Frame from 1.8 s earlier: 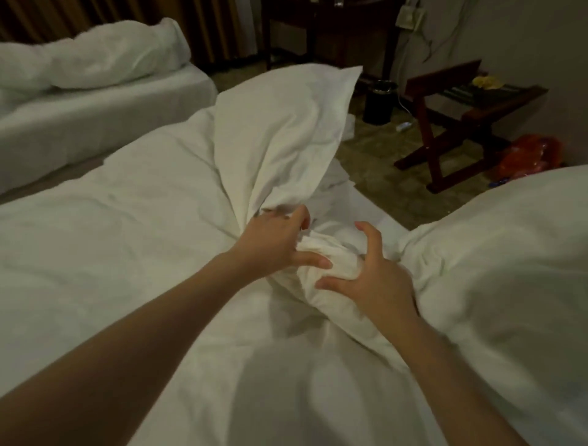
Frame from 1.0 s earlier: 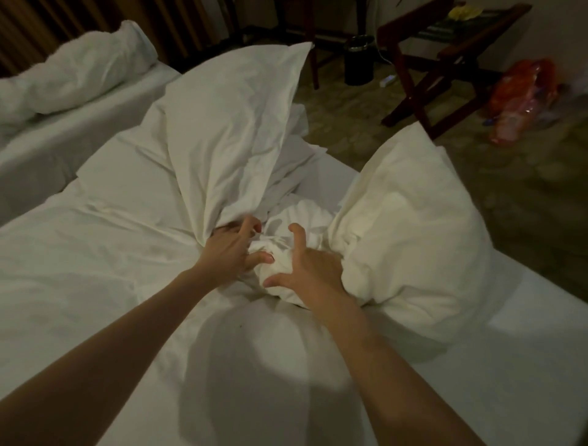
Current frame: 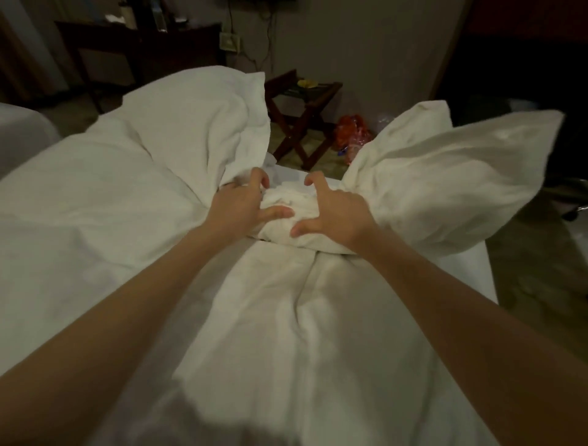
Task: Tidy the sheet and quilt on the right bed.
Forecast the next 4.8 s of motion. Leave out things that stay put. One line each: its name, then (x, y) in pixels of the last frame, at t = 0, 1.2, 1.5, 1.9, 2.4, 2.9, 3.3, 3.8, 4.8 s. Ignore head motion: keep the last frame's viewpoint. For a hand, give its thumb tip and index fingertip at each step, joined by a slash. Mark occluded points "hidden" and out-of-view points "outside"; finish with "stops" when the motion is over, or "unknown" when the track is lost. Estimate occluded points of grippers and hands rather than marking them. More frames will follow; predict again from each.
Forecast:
white quilt: (276, 248) outside outside outside outside outside outside outside hidden

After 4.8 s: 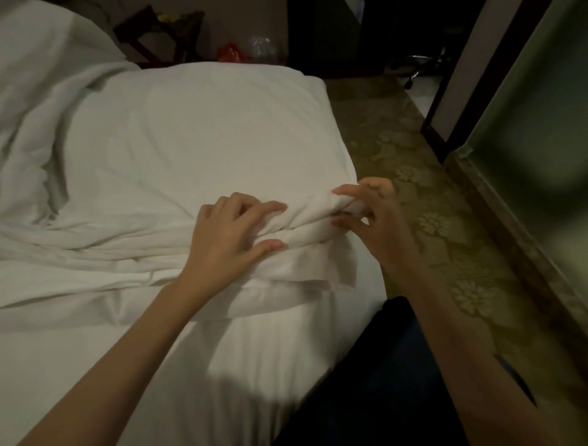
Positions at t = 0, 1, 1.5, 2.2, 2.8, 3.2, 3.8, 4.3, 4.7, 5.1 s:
white quilt: (165, 175) (168, 189) (149, 189) (94, 194) (100, 169) (72, 146) (41, 161) outside (49, 200) (146, 187)
left hand: (285, 239)/(282, 205) (313, 265)/(307, 255) (284, 249)/(290, 216) (119, 154)/(130, 132) (65, 61)/(70, 33) (15, 14)/outside outside outside outside (72, 37)/(83, 21)
right hand: (331, 216)/(336, 190) (313, 280)/(318, 261) (312, 247)/(319, 243) (177, 158)/(179, 137) (107, 103)/(114, 87) (43, 73)/(53, 44) outside outside outside (99, 58)/(94, 27)

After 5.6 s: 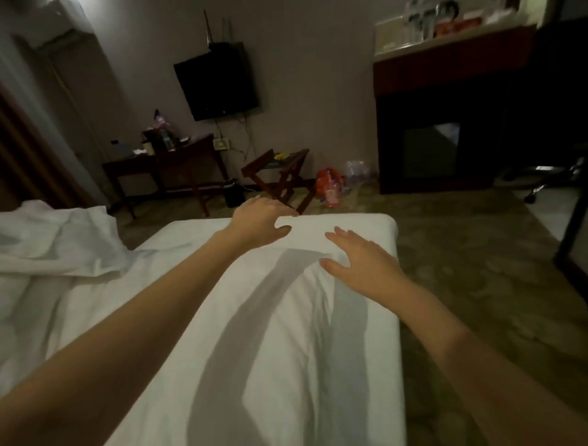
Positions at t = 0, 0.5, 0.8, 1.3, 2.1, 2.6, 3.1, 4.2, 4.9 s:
white quilt: (211, 322) (211, 322) (211, 322) (211, 322) (211, 322) (145, 330) (102, 330) (80, 356) (105, 345)
left hand: (293, 225)/(298, 211) (255, 180)/(261, 164) (161, 186)/(169, 169) (88, 223)/(93, 206) (30, 232)/(31, 207) (26, 259)/(29, 237) outside outside outside
right hand: (319, 257)/(324, 228) (322, 181)/(316, 157) (233, 144)/(227, 128) (159, 195)/(152, 182) (78, 205)/(72, 198) (43, 224)/(48, 213) outside outside outside/(9, 273)

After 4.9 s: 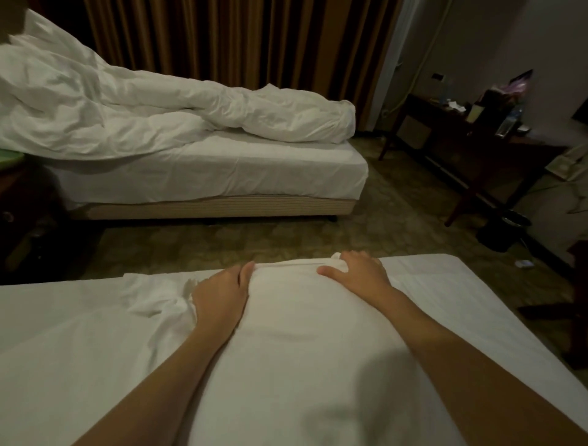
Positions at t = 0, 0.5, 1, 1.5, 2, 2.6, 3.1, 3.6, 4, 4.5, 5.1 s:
white quilt: (312, 368) (296, 340) (281, 369) (285, 370) (247, 366) (256, 385) (325, 363) (329, 368) (324, 364) (323, 358) (321, 354)
left hand: (246, 260)/(244, 274) (226, 262)/(224, 269) (216, 283)/(217, 306) (196, 320)/(188, 309) (143, 297)/(147, 304) (171, 316)/(168, 308) (277, 279)/(272, 262) (307, 315)/(295, 289) (303, 316)/(296, 297) stops
right hand: (318, 267)/(331, 259) (291, 249)/(301, 250) (290, 282)/(290, 284) (260, 267)/(258, 280) (183, 282)/(211, 275) (208, 301)/(228, 294) (306, 269)/(308, 265) (335, 279)/(336, 275) (346, 258)/(353, 276) (354, 255)/(366, 268) (357, 261)/(364, 284)

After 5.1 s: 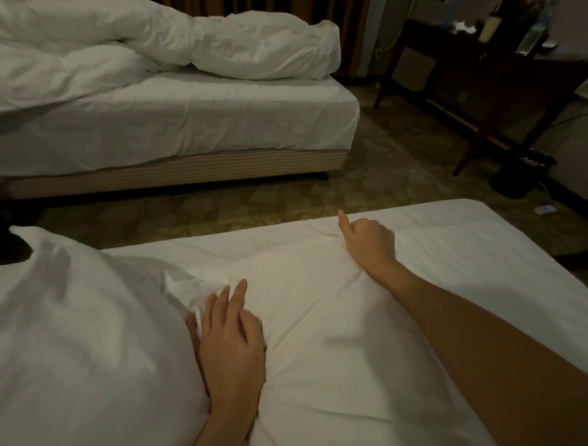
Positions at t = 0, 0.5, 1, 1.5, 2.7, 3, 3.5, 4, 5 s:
white quilt: (299, 349) (296, 372) (270, 431) outside outside stops
left hand: (244, 309)/(242, 281) (249, 307)/(247, 276) (214, 330)/(208, 280) (181, 392)/(176, 337) outside unknown
right hand: (340, 213)/(353, 247) (297, 279)/(301, 248) (281, 359)/(291, 299) (299, 392)/(305, 335) outside unknown

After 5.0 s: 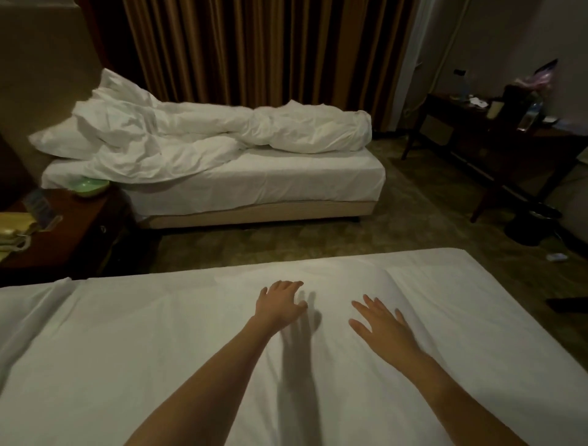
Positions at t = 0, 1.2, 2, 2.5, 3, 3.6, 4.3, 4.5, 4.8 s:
white quilt: (326, 368) (313, 340) (306, 347) (305, 357) (319, 387) outside outside outside outside
left hand: (306, 298)/(302, 279) (302, 288)/(293, 287) (302, 288)/(288, 302) (297, 291)/(288, 297) (289, 318)/(272, 306) outside outside outside outside
right hand: (350, 317)/(352, 294) (304, 291)/(314, 280) (305, 291)/(319, 286) (296, 296)/(314, 285) (290, 321)/(315, 307) outside outside outside outside

